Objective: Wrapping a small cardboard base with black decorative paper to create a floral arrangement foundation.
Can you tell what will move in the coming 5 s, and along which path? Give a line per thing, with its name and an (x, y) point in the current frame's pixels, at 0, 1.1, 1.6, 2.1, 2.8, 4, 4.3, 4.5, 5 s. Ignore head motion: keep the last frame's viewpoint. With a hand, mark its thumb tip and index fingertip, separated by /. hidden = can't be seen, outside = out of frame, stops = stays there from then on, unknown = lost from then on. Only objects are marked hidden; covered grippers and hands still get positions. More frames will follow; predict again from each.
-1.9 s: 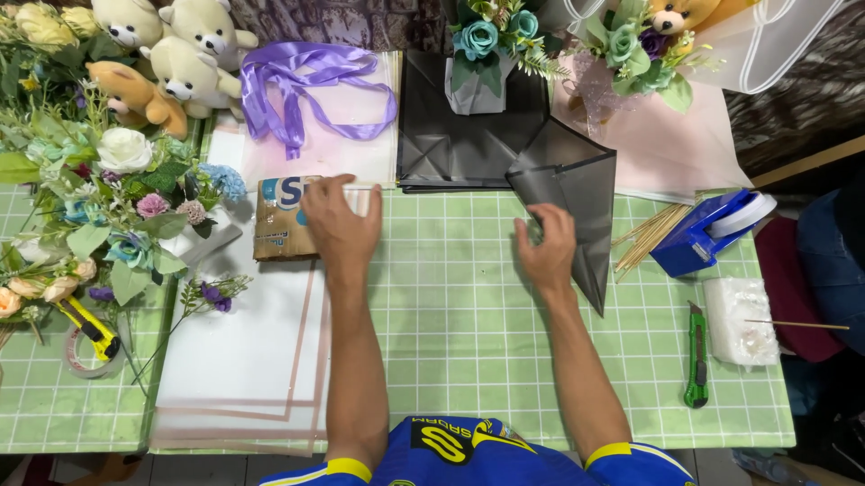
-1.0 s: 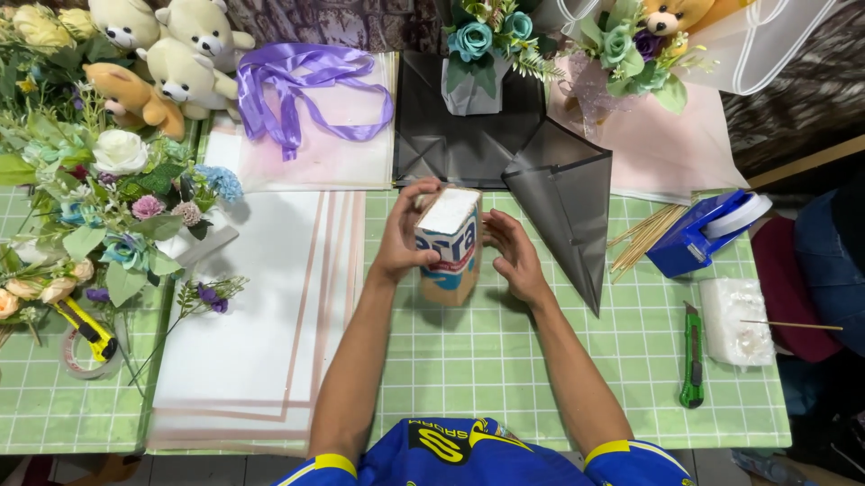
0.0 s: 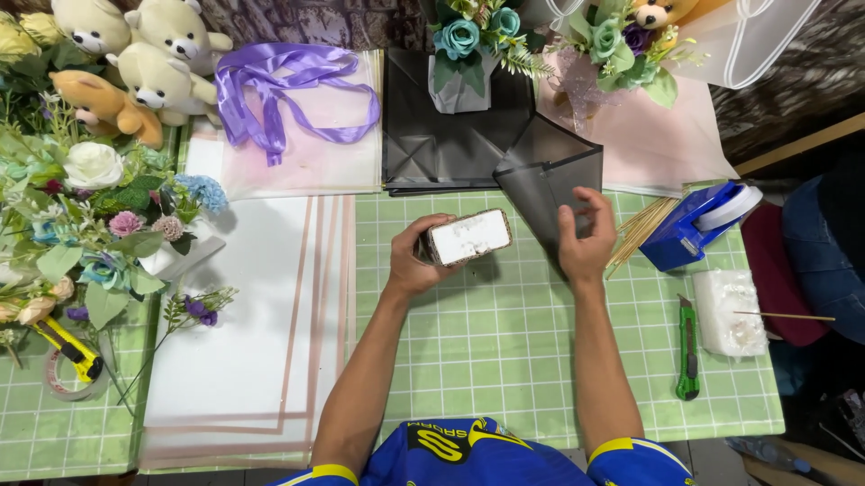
cardboard-covered foam block: (468, 243) (465, 259) (468, 268) (458, 281) (451, 285) (478, 281) stops
folded black paper cone: (554, 185) (541, 197) (469, 185) stops
left hand: (470, 259)/(447, 220) (465, 249)/(446, 213) (467, 254)/(448, 227) (454, 238)/(444, 230) (441, 231)/(420, 219) (473, 289)/(461, 252) (473, 289)/(463, 251) (472, 290)/(459, 248) (471, 289)/(459, 245)
right hand: (565, 207)/(578, 191) (567, 239)/(578, 222) (497, 254)/(495, 238) (477, 275)/(462, 250) (482, 292)/(483, 262) (474, 297)/(477, 261) stops

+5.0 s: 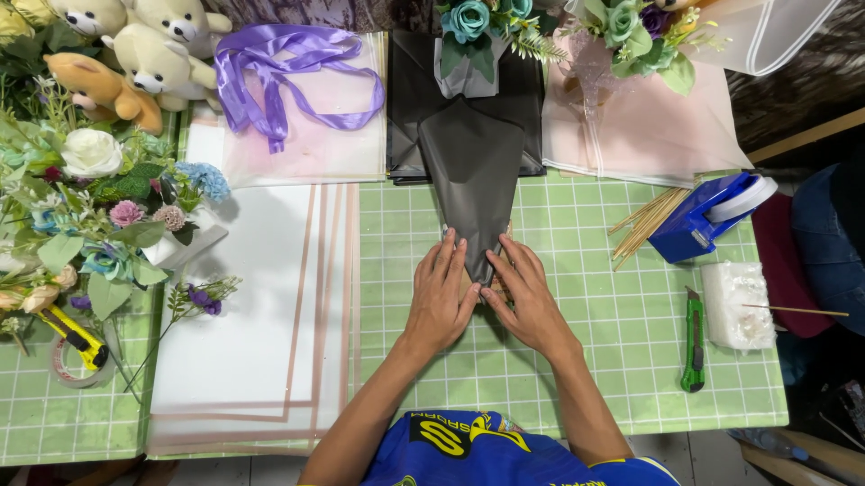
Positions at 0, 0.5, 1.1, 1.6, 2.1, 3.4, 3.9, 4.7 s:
right hand: (481, 289)/(485, 252) (478, 287)/(480, 252) (477, 286)/(479, 252) (494, 266)/(507, 233) (514, 212)/(507, 214) (513, 214)/(509, 219) (486, 258)/(499, 229) (483, 274)/(491, 243)

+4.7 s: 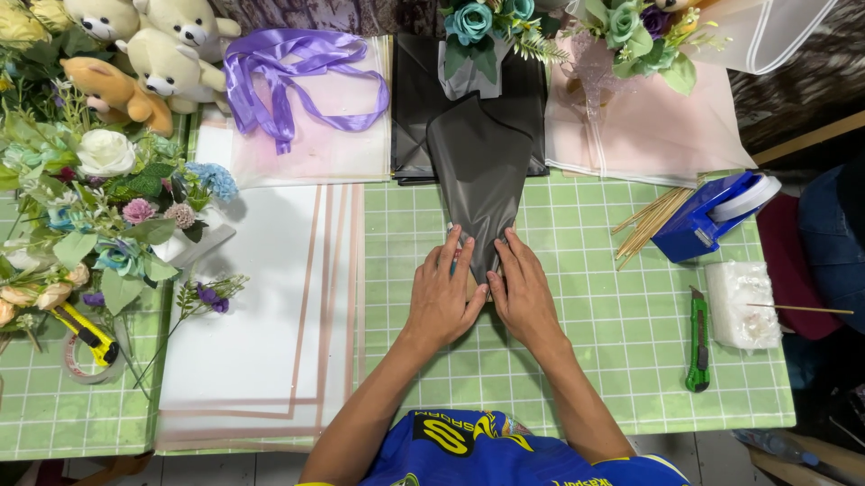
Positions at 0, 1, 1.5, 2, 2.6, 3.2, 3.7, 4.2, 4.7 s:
left hand: (485, 286)/(472, 240) (486, 287)/(473, 243) (486, 289)/(472, 242) (487, 291)/(472, 245) (486, 290)/(473, 244) (484, 289)/(486, 248) stops
right hand: (488, 271)/(495, 242) (489, 274)/(499, 234) (513, 239)/(526, 210) (508, 171)/(513, 169) (523, 185)/(521, 180) (584, 239)/(588, 225) (734, 256)/(728, 257) (726, 230)/(721, 230) (717, 233)/(737, 234)

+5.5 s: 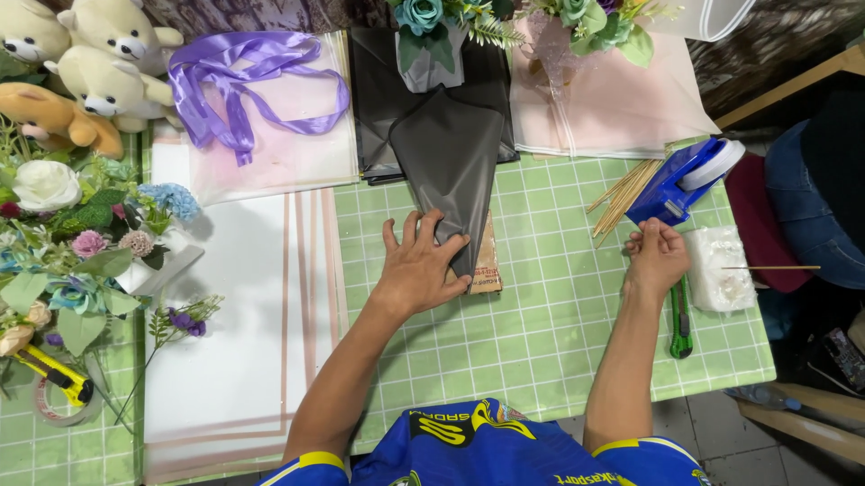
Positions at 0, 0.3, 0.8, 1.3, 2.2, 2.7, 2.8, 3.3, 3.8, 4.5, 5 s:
folded black paper cone: (449, 166) (449, 166) (448, 169) (449, 168) (449, 168) (451, 166) (453, 167) (452, 168) (407, 172) stops
left hand: (464, 280)/(459, 246) (465, 281)/(462, 239) (464, 282)/(462, 234) (464, 281)/(464, 232) (465, 280)/(464, 232) (466, 283)/(466, 233) (467, 284)/(466, 233) (468, 285)/(465, 235) (487, 263)/(453, 233) (453, 238)/(448, 235) (452, 240)/(462, 228)
right hand: (654, 221)/(656, 223) (632, 226)/(637, 227) (494, 243)/(494, 245) (481, 247)/(491, 252) (477, 249)/(495, 246) (481, 244)/(497, 245) (482, 246)/(497, 245) (489, 252)/(492, 216) (485, 222)/(471, 194) (487, 233)/(480, 224) (505, 258)/(497, 240)

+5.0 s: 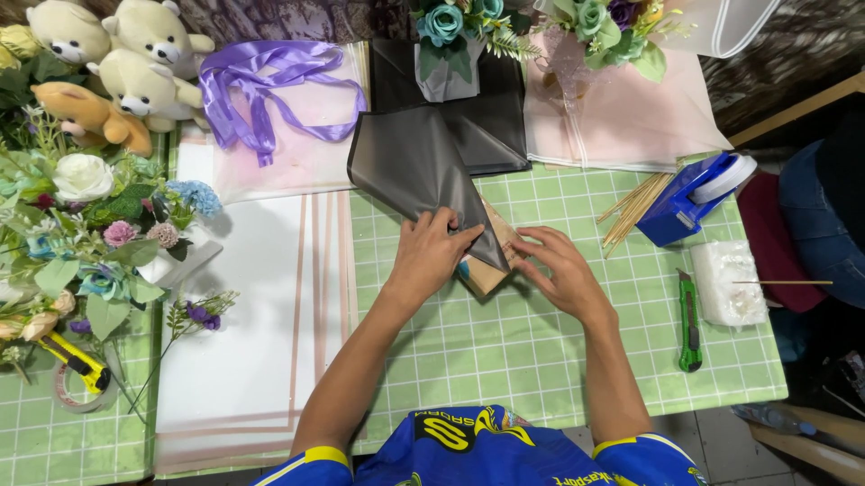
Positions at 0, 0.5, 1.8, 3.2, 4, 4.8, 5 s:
left hand: (465, 243)/(476, 232) (466, 246)/(480, 229) (458, 244)/(477, 230) (442, 242)/(455, 229) (458, 243)/(459, 236) stops
right hand: (517, 262)/(510, 244) (700, 214)/(697, 221) (662, 235)/(663, 236) (465, 253)/(477, 253) (465, 258)/(475, 259) (472, 271)/(467, 244) (466, 274)/(465, 250)

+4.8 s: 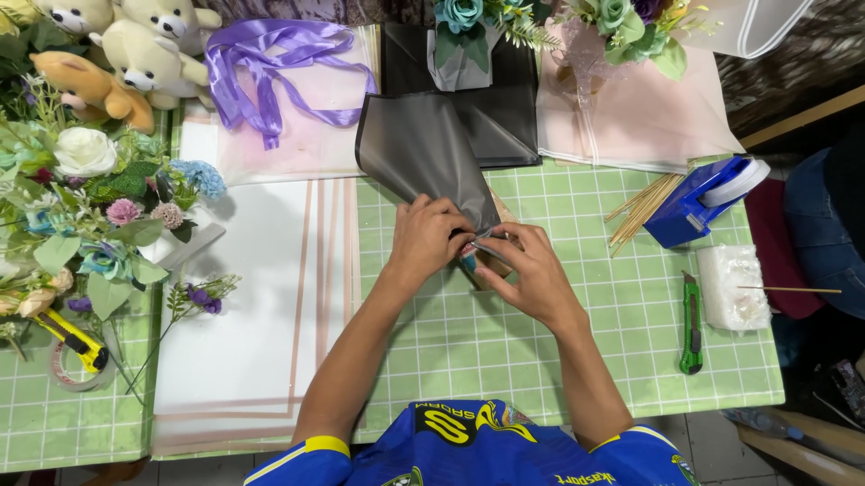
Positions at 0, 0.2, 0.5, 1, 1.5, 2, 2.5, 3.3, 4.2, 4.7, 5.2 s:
cardboard-covered foam block: (484, 257) (484, 257) (484, 257) (484, 257) (484, 257) (484, 257) (484, 257) (471, 240) (474, 270) (477, 289) (465, 275)
folded black paper cone: (424, 158) (425, 156) (424, 157) (425, 155) (424, 157) (424, 158) (424, 158) (379, 151) (464, 149) (458, 180) (432, 159)
left hand: (467, 235)/(467, 233) (465, 235)/(466, 232) (465, 236)/(468, 233) (467, 235)/(467, 236) (465, 248)/(466, 238) (465, 251)/(466, 237) (462, 259)/(468, 235) (448, 262)/(439, 180) (448, 264)/(443, 220) (449, 264)/(448, 230) (433, 260)/(431, 212)
right hand: (481, 267)/(477, 239) (474, 269)/(474, 245) (473, 270)/(469, 249) (470, 303)/(468, 289) (477, 268)/(490, 222) (471, 281)/(491, 223) (461, 282)/(491, 222) (491, 261)/(482, 217) (493, 238)/(486, 216) (492, 259)/(490, 227) (474, 243)/(477, 208)

